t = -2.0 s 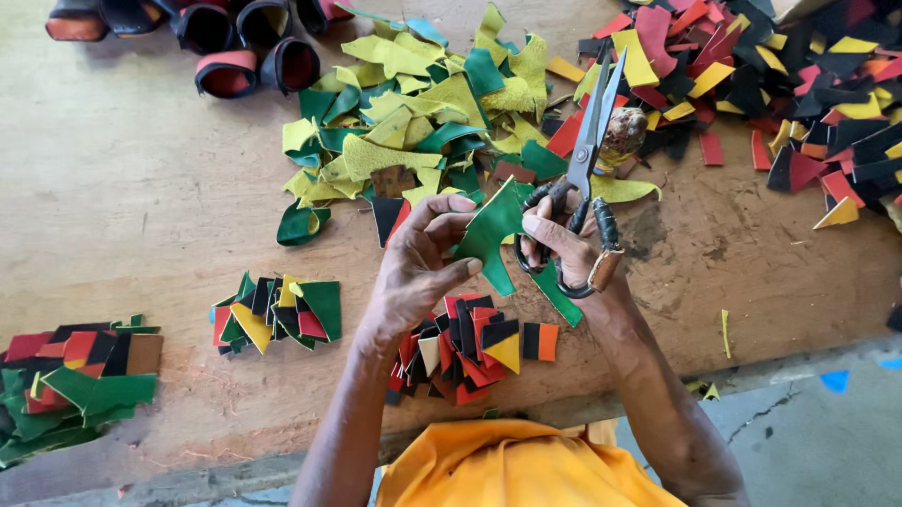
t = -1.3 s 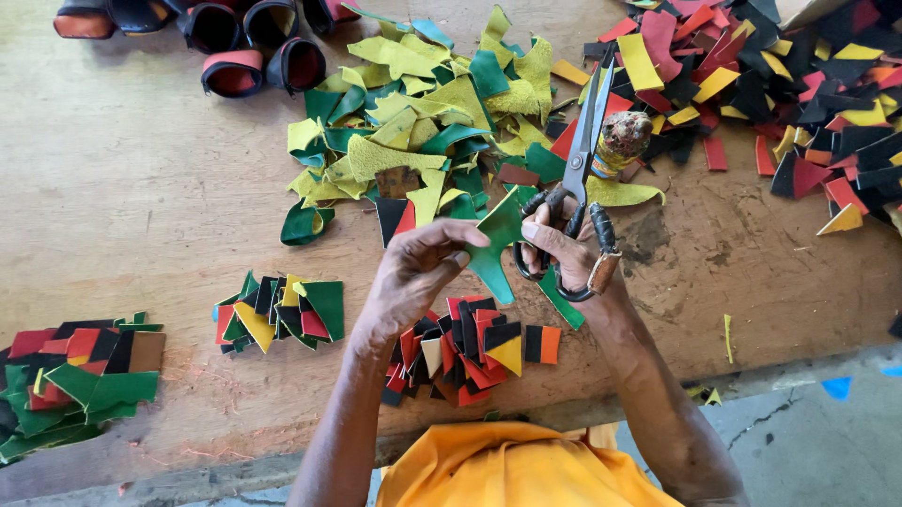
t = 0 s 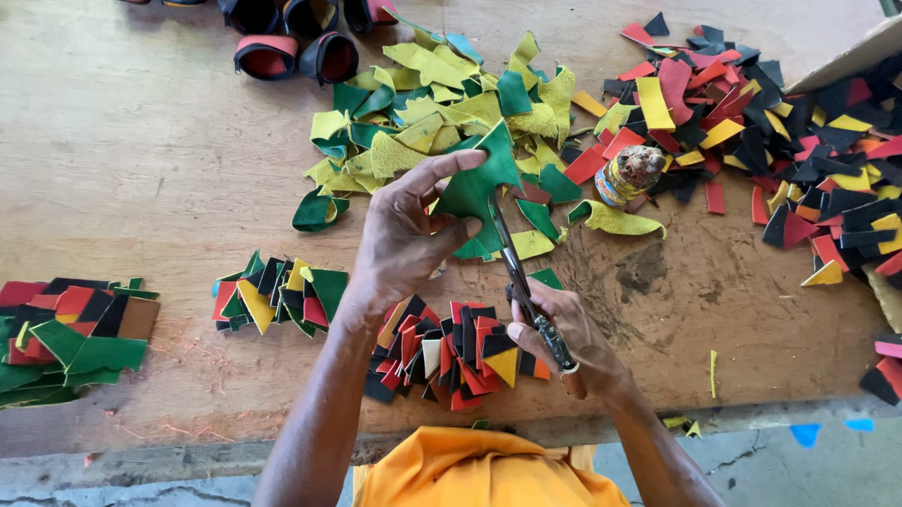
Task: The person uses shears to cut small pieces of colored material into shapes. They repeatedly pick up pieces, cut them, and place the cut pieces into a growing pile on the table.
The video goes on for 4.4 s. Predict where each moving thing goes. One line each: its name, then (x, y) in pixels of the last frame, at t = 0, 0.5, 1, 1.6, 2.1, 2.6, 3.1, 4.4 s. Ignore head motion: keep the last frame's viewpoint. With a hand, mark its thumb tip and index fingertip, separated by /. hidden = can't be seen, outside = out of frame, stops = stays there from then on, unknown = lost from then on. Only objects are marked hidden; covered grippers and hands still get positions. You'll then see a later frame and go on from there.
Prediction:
black-handled metal shears: (519, 287) (517, 288) (517, 287) (516, 288) (519, 282) (514, 281) (516, 278) (510, 270)
left hand: (478, 230)/(481, 156) (479, 235)/(482, 159) (476, 230)/(480, 155) (478, 230)/(485, 152) (489, 233)/(475, 188) (487, 238)/(476, 185) (494, 237)/(483, 183) (490, 242)/(481, 179)
right hand: (509, 332)/(528, 323) (512, 320)/(526, 322) (512, 316)/(530, 322) (511, 326)/(526, 324) (506, 316)/(524, 320) (501, 323)/(515, 315) (503, 309)/(515, 314) (494, 304)/(509, 307)

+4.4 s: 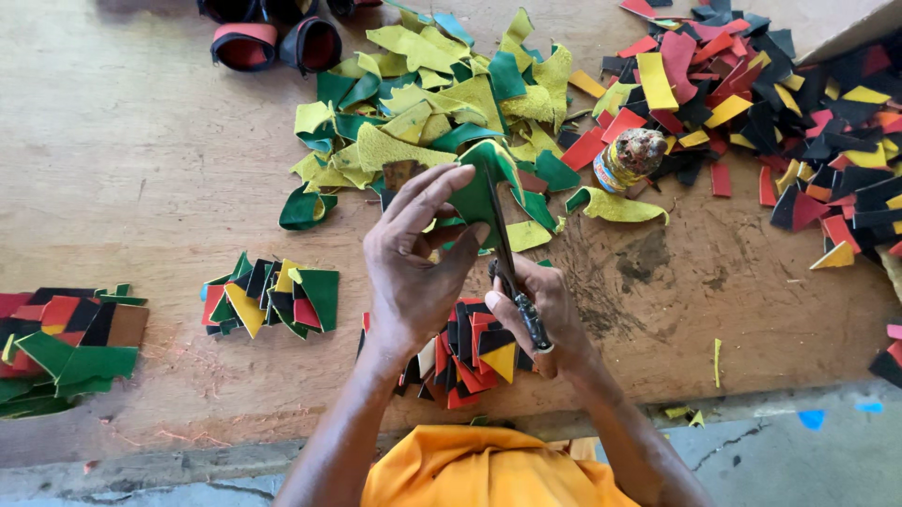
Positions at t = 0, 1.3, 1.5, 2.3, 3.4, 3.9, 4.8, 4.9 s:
black-handled metal shears: (506, 261) (522, 248) (558, 245) (592, 247) (600, 255) stops
irregular green leather piece: (479, 187) (501, 214) (455, 197) (499, 203) (519, 257) (498, 250) (501, 260) (498, 264)
left hand: (483, 232)/(471, 166) (505, 242)/(501, 183) (465, 212)/(462, 170) (486, 201)/(503, 191) (506, 274)/(489, 230) (494, 266)/(464, 224) (479, 275)/(472, 260) (477, 274)/(477, 258)
right hand: (490, 295)/(506, 297) (504, 274)/(512, 286) (547, 275)/(563, 290) (586, 280)/(616, 273) (547, 251)/(536, 248) (534, 259)/(527, 249) (528, 258)/(531, 238) (522, 266)/(527, 235)

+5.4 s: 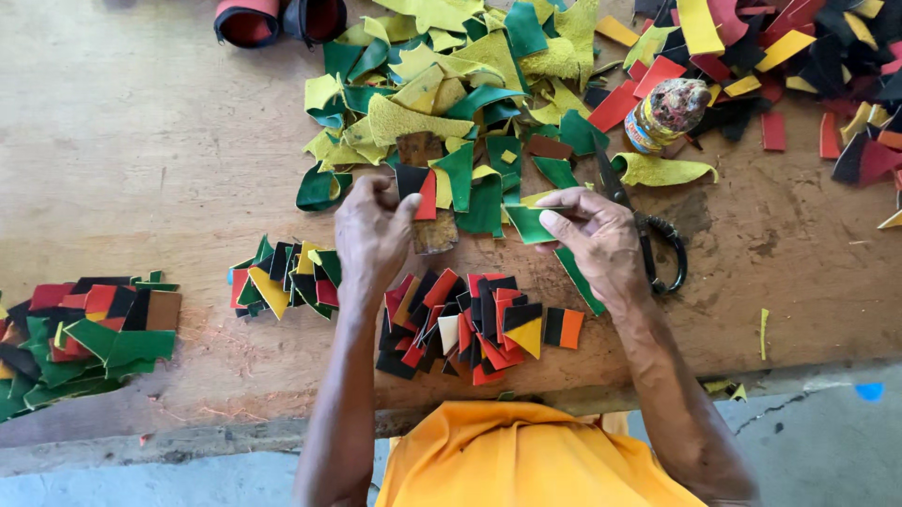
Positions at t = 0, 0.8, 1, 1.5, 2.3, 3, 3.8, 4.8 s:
black-handled metal shears: (624, 211) (624, 211) (624, 211) (624, 211) (630, 235) (565, 257) (545, 255) (543, 255)
irregular green leather piece: (531, 223) (525, 195) (534, 190) (577, 225) (495, 201) (510, 157) stops
black and red leather patch: (416, 192) (434, 187) (427, 177) stops
left hand: (414, 199)/(389, 185) (436, 198)/(414, 178) (447, 188)/(432, 174) (502, 217)/(491, 199) (492, 226)/(489, 196) (501, 192)/(485, 130) (512, 185)/(496, 125) (515, 193)/(508, 134)
right hand: (548, 216)/(542, 204) (539, 222)/(545, 189) (544, 221)/(550, 183) (585, 241)/(592, 219) (639, 279)/(658, 253) (551, 316)/(553, 289) (529, 306)/(542, 283) (531, 294)/(541, 289)

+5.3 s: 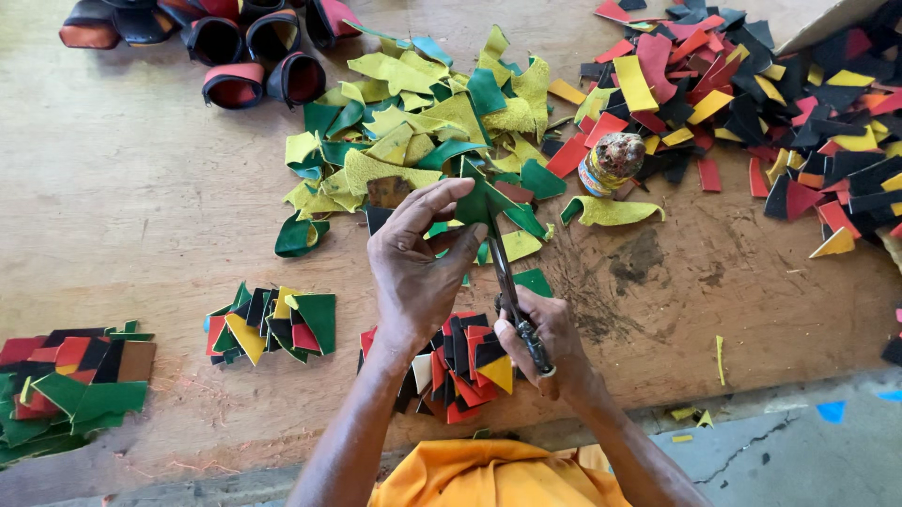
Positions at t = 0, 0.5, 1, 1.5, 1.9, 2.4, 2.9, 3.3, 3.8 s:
black-handled metal shears: (509, 289) (515, 278) (515, 272) (525, 271) (529, 271) (590, 239) stops
irregular green leather piece: (476, 199) (486, 209) (494, 215) (505, 222) (512, 226) (504, 288) (499, 244) (466, 212) hidden
black and red leather patch: (378, 218) (378, 218) (378, 218) (378, 218) (378, 218) (378, 218) (389, 242) (380, 232) (371, 225)
brown rectangular template: (389, 199) (389, 199) (389, 199) (389, 199) (389, 199) (389, 199) (389, 199) (389, 232) (382, 223)
left hand: (482, 232)/(469, 181) (494, 245)/(484, 189) (498, 251)/(490, 189) (512, 259)/(500, 200) (517, 260)/(511, 201) (503, 297)/(517, 268) (384, 236)/(367, 220) (389, 234)/(381, 220) (382, 224)/(377, 207)
right hand: (500, 325)/(508, 325) (506, 310)/(514, 308) (503, 309)/(507, 306) (506, 304)/(515, 298) (512, 298)/(521, 298) (576, 259)/(604, 241) (493, 249)/(484, 233) (475, 215)/(478, 206) (500, 175)/(506, 150)

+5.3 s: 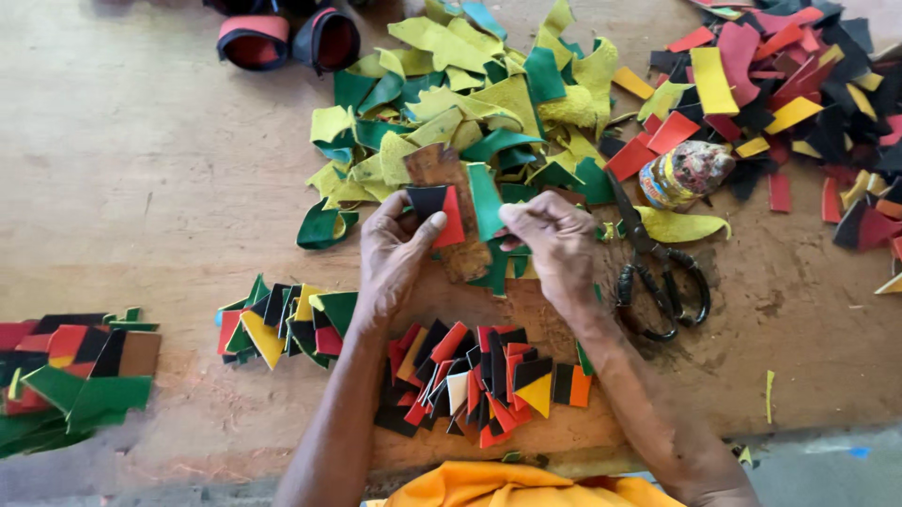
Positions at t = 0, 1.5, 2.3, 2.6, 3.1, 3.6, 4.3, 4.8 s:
black and red leather patch: (435, 214) (426, 221) (372, 264) (341, 313) (323, 337) (322, 329) stops
tapered green leather piece: (485, 200) (466, 218) (471, 203) (405, 305) (325, 307) (344, 320) stops
yellow and black leather patch: (534, 386) (534, 386) (534, 386) (534, 386) (534, 386) (534, 386) (534, 386) (529, 366)
left hand: (443, 214)/(438, 196) (461, 227)/(443, 207) (375, 265)/(356, 228) (341, 314)/(322, 275) (332, 336)/(293, 288) (442, 350)/(425, 313) (534, 399)/(543, 342) (535, 401)/(523, 327)
right hand: (509, 210)/(511, 221) (476, 231)/(482, 208) (477, 211)/(479, 192) (423, 292)/(400, 287) (334, 313)/(307, 292) (490, 308)/(478, 281) (587, 376)/(579, 336) (544, 371)/(535, 330)

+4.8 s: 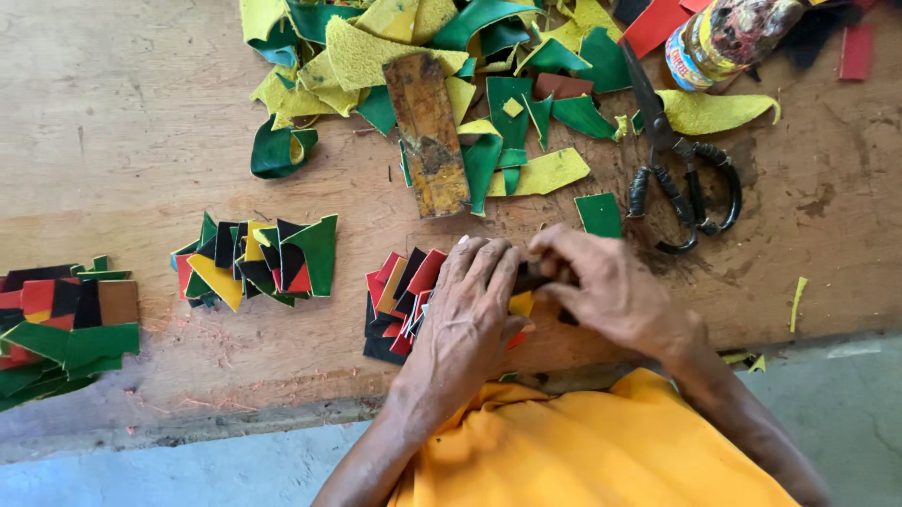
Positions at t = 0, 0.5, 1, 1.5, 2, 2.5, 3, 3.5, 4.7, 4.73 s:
brown rectangular template: (427, 135) (427, 135) (436, 133) (435, 130) (443, 138) (454, 140) (461, 139) (440, 120) (472, 164) (471, 164)
yellow and black leather patch: (526, 289) (540, 266) (476, 129) (460, 109) (449, 132) (448, 138) (455, 159) (464, 130) (462, 165) (462, 165)
left hand: (530, 327)/(516, 248) (531, 271)/(508, 207) (434, 157)/(380, 100) (410, 133)/(405, 124) (420, 136)/(422, 112) (432, 149)/(435, 111) (462, 178)/(450, 118) (425, 141)/(417, 105) (451, 174)/(458, 152) (451, 174)/(457, 155)
right hand: (541, 295)/(531, 249) (556, 254)/(551, 251) (501, 144)/(492, 121) (478, 124)/(473, 106) (473, 133)/(472, 119) (468, 140)/(476, 124) (469, 149)/(457, 120) (473, 139)/(486, 128) (491, 125)/(476, 104) (492, 125)/(477, 103)

